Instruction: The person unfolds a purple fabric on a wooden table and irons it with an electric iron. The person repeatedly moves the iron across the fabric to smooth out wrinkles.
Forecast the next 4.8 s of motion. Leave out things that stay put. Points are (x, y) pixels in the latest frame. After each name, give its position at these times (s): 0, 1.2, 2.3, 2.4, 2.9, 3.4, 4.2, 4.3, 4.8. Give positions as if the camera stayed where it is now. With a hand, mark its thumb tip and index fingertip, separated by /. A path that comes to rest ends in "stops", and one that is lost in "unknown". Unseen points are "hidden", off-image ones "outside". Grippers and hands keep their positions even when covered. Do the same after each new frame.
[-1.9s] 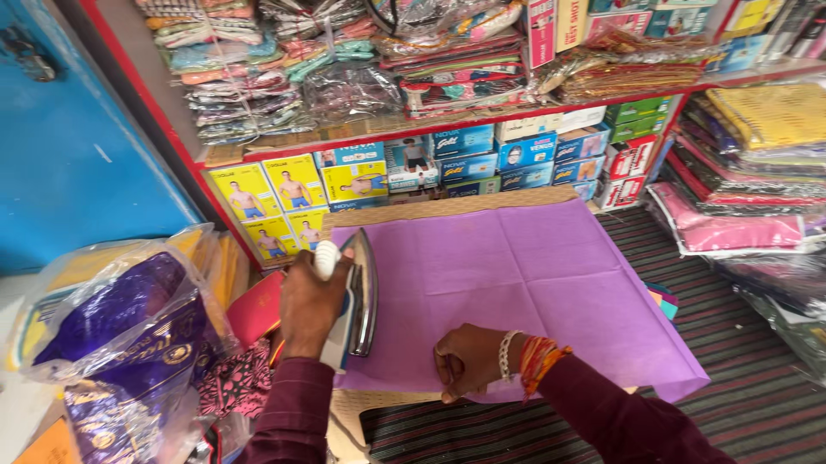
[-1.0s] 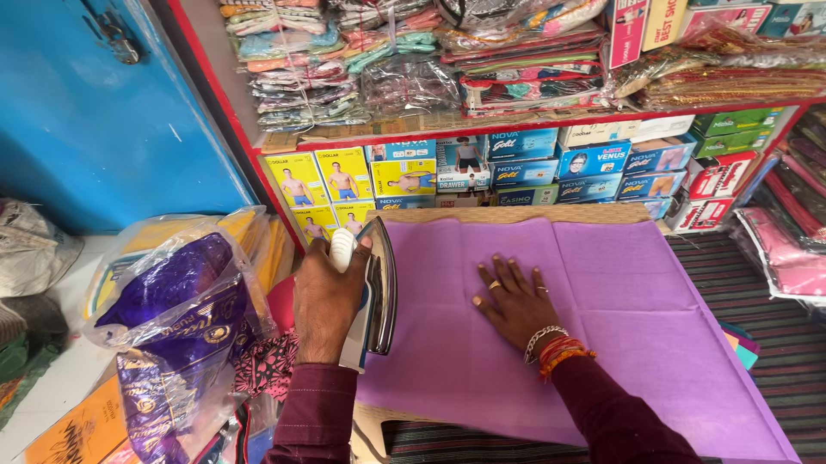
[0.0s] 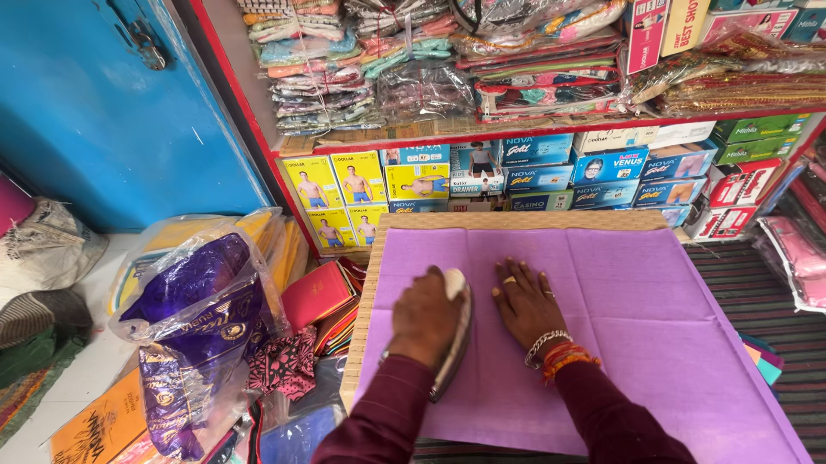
electric iron with white handle: (443, 331) (453, 276) (449, 273) (436, 269) (413, 269) (405, 289) (424, 300) (431, 283) (448, 311)
left hand: (464, 294)/(439, 286) (463, 242)/(440, 238) (456, 238)/(436, 234) (446, 235)/(424, 232) (425, 232)/(398, 229) (416, 254)/(389, 249) (437, 267)/(412, 258) (446, 250)/(421, 243) (466, 278)/(442, 270)

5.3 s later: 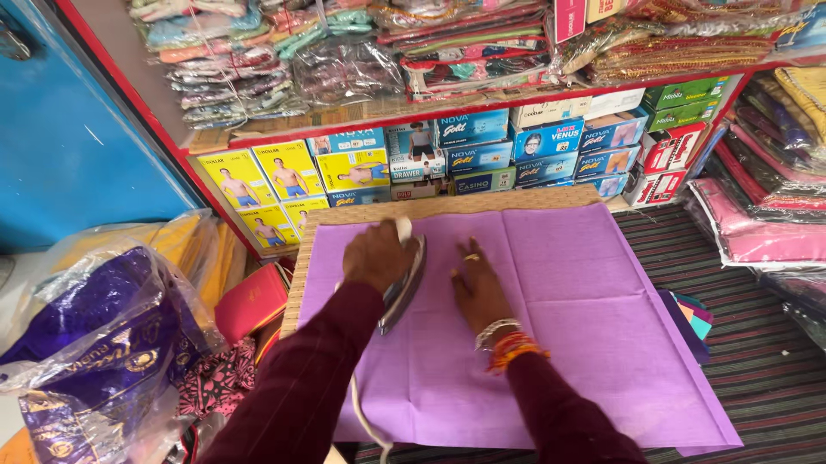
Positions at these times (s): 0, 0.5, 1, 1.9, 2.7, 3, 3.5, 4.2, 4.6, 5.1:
electric iron with white handle: (396, 273) (418, 310) (423, 321) (414, 306) (440, 333) (461, 312) (473, 296) (486, 271) (467, 273) (424, 252)
left hand: (415, 239)/(390, 236) (468, 283)/(443, 276) (479, 299)/(453, 292) (466, 281)/(439, 277) (498, 313)/(468, 305) (508, 286)/(484, 281) (511, 272)/(487, 263) (503, 241)/(479, 232) (485, 243)/(460, 235) (441, 219)/(415, 216)
right hand: (456, 273)/(458, 244) (516, 279)/(524, 251) (540, 275)/(547, 253) (547, 289)/(557, 256) (542, 306)/(542, 272) (543, 304)/(544, 269) (539, 280)/(540, 254) (521, 287)/(528, 253) (510, 292)/(520, 256) (515, 294)/(524, 255)

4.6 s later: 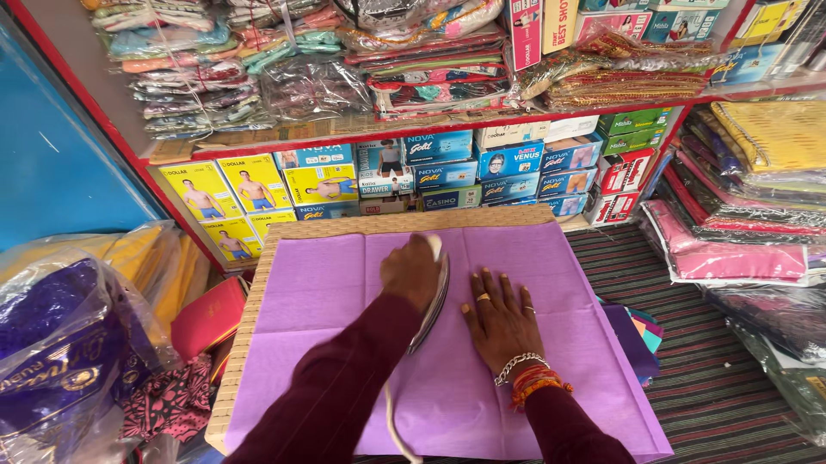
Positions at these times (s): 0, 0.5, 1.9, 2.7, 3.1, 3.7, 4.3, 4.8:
electric iron with white handle: (425, 289) (384, 268) (231, 322) (208, 308) (205, 298) (262, 342) (311, 335) (362, 346)
purple fabric: (436, 330) (436, 330) (451, 332) (469, 323) (448, 304) (412, 301) stops
left hand: (443, 259)/(418, 251) (400, 235)/(375, 231) (228, 271)/(203, 284) (206, 259)/(188, 280) (200, 254)/(186, 275) (283, 293)/(254, 296) (342, 291)/(315, 292) (394, 304)/(372, 297)
right hand: (465, 307)/(476, 272) (470, 309)/(479, 271) (354, 328)/(356, 295) (363, 253)/(373, 238) (356, 226)/(358, 215) (385, 297)/(389, 256) (436, 335)/(450, 290) (446, 330)/(454, 290)

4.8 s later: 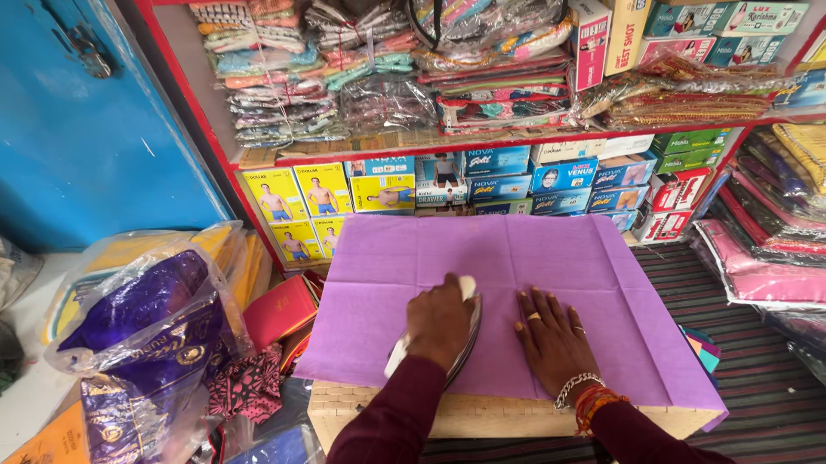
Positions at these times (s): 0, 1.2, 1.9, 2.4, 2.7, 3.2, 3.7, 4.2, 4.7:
electric iron with white handle: (445, 334) (448, 341) (489, 319) (470, 336) (483, 347) (474, 352) (461, 340) (480, 332) (479, 321)
left hand: (476, 298)/(455, 291) (480, 311)/(457, 306) (519, 286)/(495, 282) (526, 317)/(498, 306) (539, 345)/(521, 316) (523, 357)/(507, 340) (503, 328)/(482, 307) (511, 302)/(486, 295) (499, 285)/(478, 279)
right hand: (519, 326)/(526, 290) (532, 326)/(542, 291) (544, 322)/(551, 291) (574, 323)/(563, 301) (573, 319)/(567, 295) (570, 315)/(563, 295) (557, 312)/(555, 297) (547, 319)/(556, 288) (540, 322)/(550, 290)

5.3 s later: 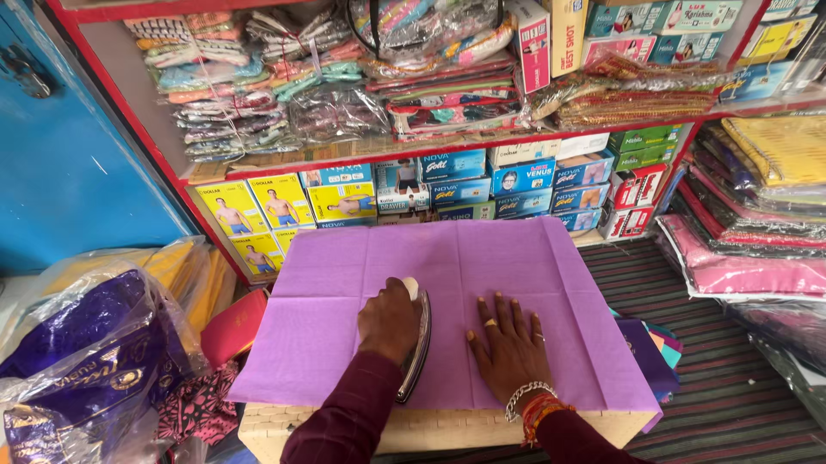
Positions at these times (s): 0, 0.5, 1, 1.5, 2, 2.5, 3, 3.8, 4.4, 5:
electric iron with white handle: (404, 338) (374, 336) (364, 332) (369, 339) (398, 335) (412, 337) (427, 335) (327, 345) (255, 319) (235, 308)
left hand: (419, 298)/(396, 293) (391, 297)/(364, 294) (381, 293)/(353, 290) (385, 301)/(360, 299) (418, 299)/(395, 294) (435, 302)/(411, 294) (454, 302)/(433, 294) (355, 302)/(329, 300) (256, 282)/(233, 292) (234, 274)/(208, 291)
right hand: (471, 334)/(486, 297) (471, 334)/(482, 299) (473, 334)/(486, 299) (472, 335)/(486, 299) (473, 334)/(486, 298) (473, 333)/(486, 297) (477, 332)/(486, 297) (437, 340)/(443, 300) (327, 370)/(344, 324) (276, 374)/(288, 327)

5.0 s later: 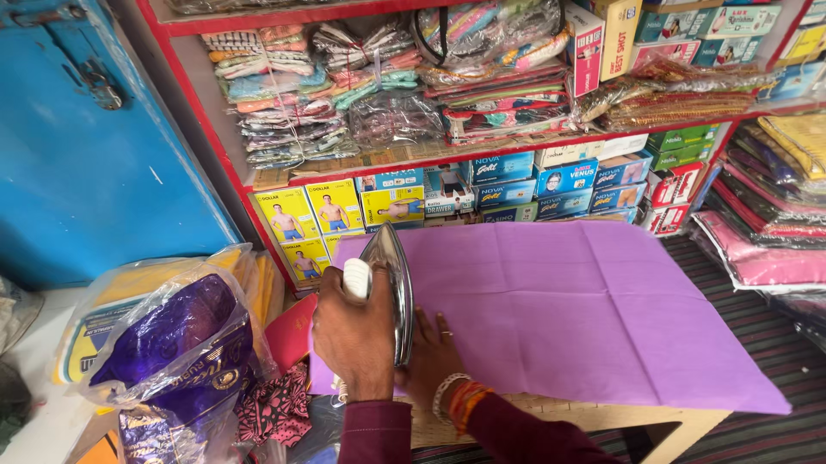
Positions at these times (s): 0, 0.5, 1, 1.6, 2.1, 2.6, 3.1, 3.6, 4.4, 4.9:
electric iron with white handle: (379, 299) (362, 297) (364, 289) (405, 309) (466, 337) (482, 335) (481, 331) (495, 317) (522, 339) (566, 323)
left hand: (381, 267)/(350, 284) (360, 266)/(329, 282) (363, 261)/(334, 282) (410, 268)/(380, 280) (493, 301)/(467, 301) (501, 299)/(479, 296) (510, 298)/(484, 298) (524, 290)/(498, 286) (564, 314)/(538, 301) (611, 308)/(587, 291)
right hand: (386, 365)/(389, 321) (400, 407)/(388, 371) (377, 393)/(368, 379) (501, 336)/(499, 298) (539, 327)/(549, 290) (578, 326)/(586, 290) (602, 326)/(609, 292) (610, 324)/(607, 290) (617, 327)/(617, 291) (630, 326)/(629, 290)

